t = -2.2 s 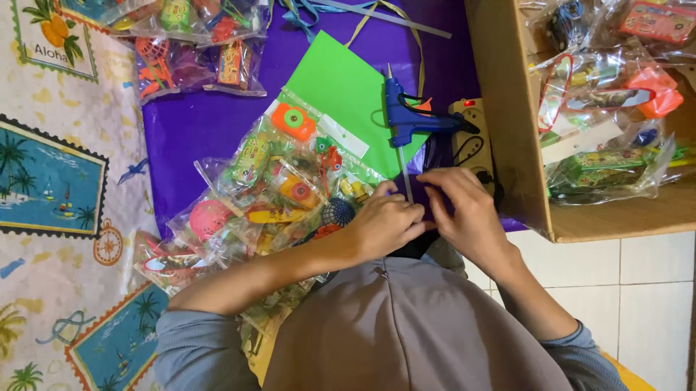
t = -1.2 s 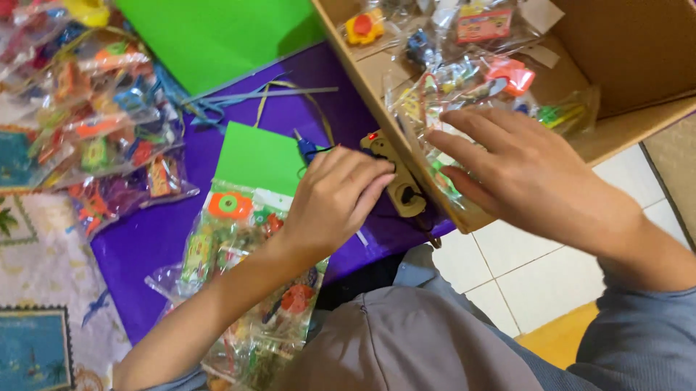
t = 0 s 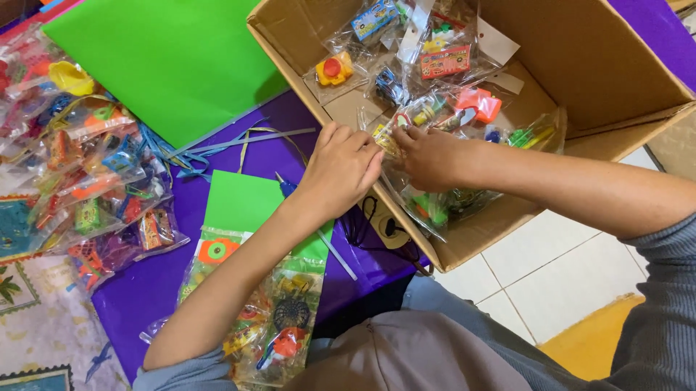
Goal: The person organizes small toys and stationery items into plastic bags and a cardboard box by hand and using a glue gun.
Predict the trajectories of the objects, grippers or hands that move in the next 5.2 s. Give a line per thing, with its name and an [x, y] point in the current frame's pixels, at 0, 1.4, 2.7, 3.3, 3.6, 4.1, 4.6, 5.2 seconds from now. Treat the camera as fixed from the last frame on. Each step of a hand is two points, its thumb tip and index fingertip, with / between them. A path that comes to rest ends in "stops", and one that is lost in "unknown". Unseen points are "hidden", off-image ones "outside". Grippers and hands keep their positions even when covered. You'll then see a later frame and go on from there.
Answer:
bagged red-edged toy skateboard with white header: [402, 124] [379, 136] [361, 225] [296, 293] [262, 291] [265, 278] [270, 288] [275, 302]
left hand: [385, 151]/[376, 155] [386, 231]/[378, 165] [358, 247]/[354, 202] [261, 300]/[282, 281] [231, 276]/[229, 258] [255, 274]/[256, 262] [259, 286]/[258, 263] [258, 314]/[268, 300]
right hand: [415, 178]/[400, 164] [393, 181]/[376, 149] [380, 232]/[352, 194] [301, 301]/[311, 281] [284, 301]/[284, 293] [283, 289]/[282, 276] [288, 254]/[289, 247] [293, 283]/[288, 276]

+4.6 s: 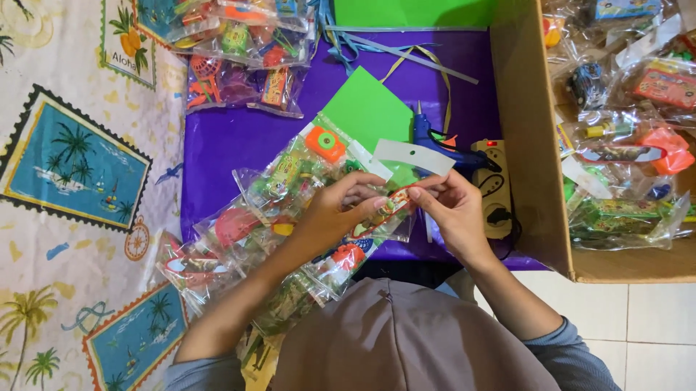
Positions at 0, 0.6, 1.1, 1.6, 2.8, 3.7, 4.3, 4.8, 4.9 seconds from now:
bagged red-edged toy skateboard with white header: [383, 211] [373, 225] [368, 214] [374, 212] [365, 213] [369, 207] [356, 233] [346, 226] [344, 226]
left hand: [382, 203]/[385, 182] [357, 226]/[366, 220] [351, 208]/[358, 201] [350, 210]/[348, 203] [343, 230]/[337, 211] [341, 219]/[318, 183] [350, 215]/[351, 211] [337, 203]/[338, 195] [336, 201]/[335, 191]
right hand: [411, 191]/[415, 185] [391, 218]/[390, 209] [390, 204]/[391, 193] [411, 188]/[405, 185] [388, 212]/[391, 193] [408, 201]/[403, 203] [422, 185]/[410, 177] [453, 168]/[438, 130] [451, 168]/[437, 128]

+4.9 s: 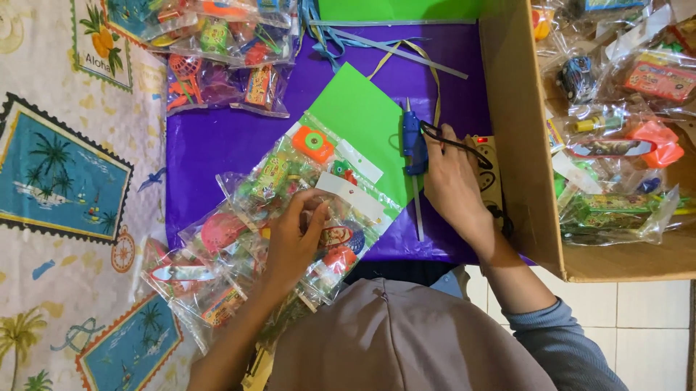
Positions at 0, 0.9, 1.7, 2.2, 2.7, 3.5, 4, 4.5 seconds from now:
blue hot glue gun: [415, 144] [434, 137] [450, 174] [423, 177] [418, 176] [388, 176] [408, 161] [409, 164]
bagged red-edged toy skateboard with white header: [336, 230] [329, 229] [328, 230] [334, 242] [320, 252] [352, 300] [341, 290] [342, 233]
left hand: [327, 206]/[326, 195] [316, 204]/[318, 193] [311, 203]/[317, 193] [323, 219]/[326, 204] [310, 229]/[311, 215] [344, 279]/[344, 272] [334, 261]/[340, 251] [321, 223]/[337, 178]
right hand: [442, 166]/[428, 127] [428, 170]/[435, 139] [435, 189]/[430, 181] [404, 187]/[408, 180] [401, 186]/[401, 193] [373, 187]/[371, 200] [388, 175]/[393, 172] [392, 172]/[392, 165]

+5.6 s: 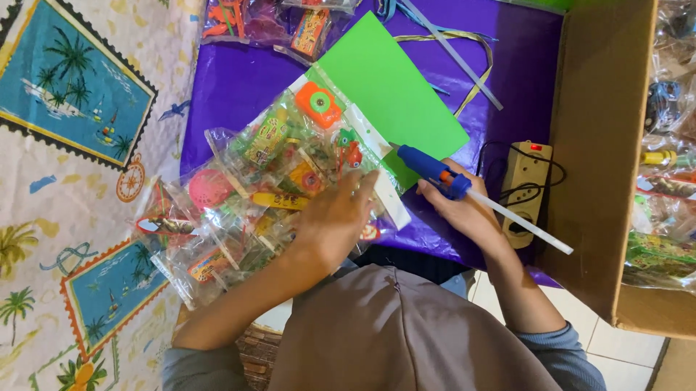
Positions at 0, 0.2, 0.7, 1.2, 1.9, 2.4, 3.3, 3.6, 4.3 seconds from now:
blue hot glue gun: [433, 172] [428, 169] [427, 169] [431, 163] [426, 160] [426, 160] stops
bagged red-edged toy skateboard with white header: [372, 229] [377, 248] [378, 240] stops
left hand: [367, 202]/[373, 172] [385, 204]/[385, 171] [382, 202]/[378, 164] [389, 205]/[383, 164] stops
right hand: [416, 179]/[420, 184] [411, 179]/[423, 181] [413, 180]/[427, 178] stops

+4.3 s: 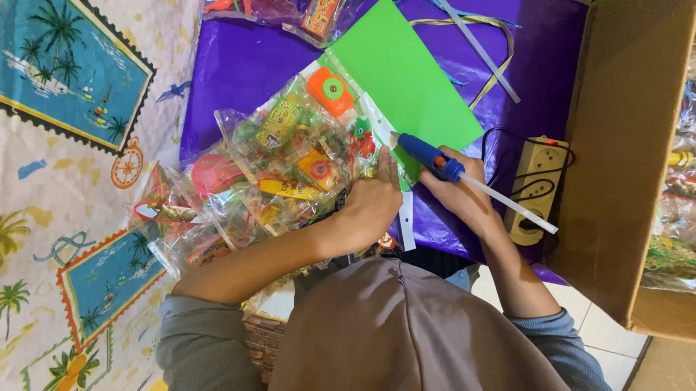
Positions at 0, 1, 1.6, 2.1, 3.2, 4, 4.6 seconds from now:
blue hot glue gun: [431, 157] [429, 158] [430, 158] [431, 156] [433, 154] [453, 157] [446, 158]
bagged red-edged toy skateboard with white header: [387, 239] [388, 241] [390, 240] [395, 248] [395, 251] [398, 188] [397, 188]
left hand: [395, 202]/[392, 158] [396, 202]/[392, 160] [385, 197]/[392, 159] [388, 204]/[399, 168] [395, 218]/[394, 187] [382, 152]/[385, 141] [381, 162]/[380, 153]

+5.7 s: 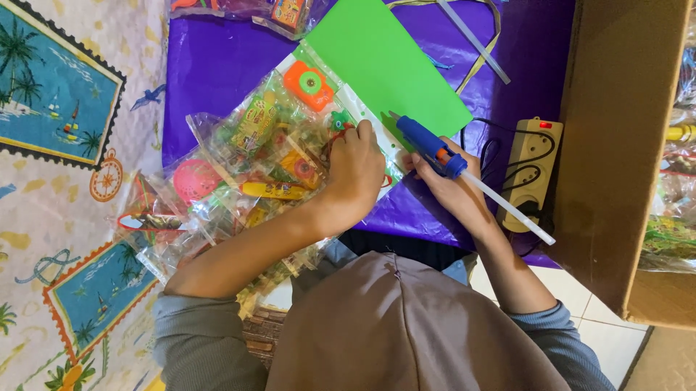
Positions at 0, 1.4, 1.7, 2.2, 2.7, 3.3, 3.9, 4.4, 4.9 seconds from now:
blue hot glue gun: [432, 147] [418, 152] stops
bagged red-edged toy skateboard with white header: [387, 177] [375, 229] stops
left hand: [367, 149]/[365, 146] [358, 189]/[366, 141] [362, 183]/[366, 142] [366, 189]/[367, 148] [366, 189]/[367, 150] [367, 189]/[369, 153] [367, 191]/[368, 155] [367, 194]/[368, 152] [368, 198]/[368, 155]
right hand: [412, 154]/[415, 157] [409, 161]/[422, 169] [409, 159]/[421, 170] [408, 160]/[421, 170] [409, 159]/[423, 168] [412, 159]/[424, 171] [408, 162]/[422, 173] [409, 160]/[424, 169] [409, 155]/[424, 168]

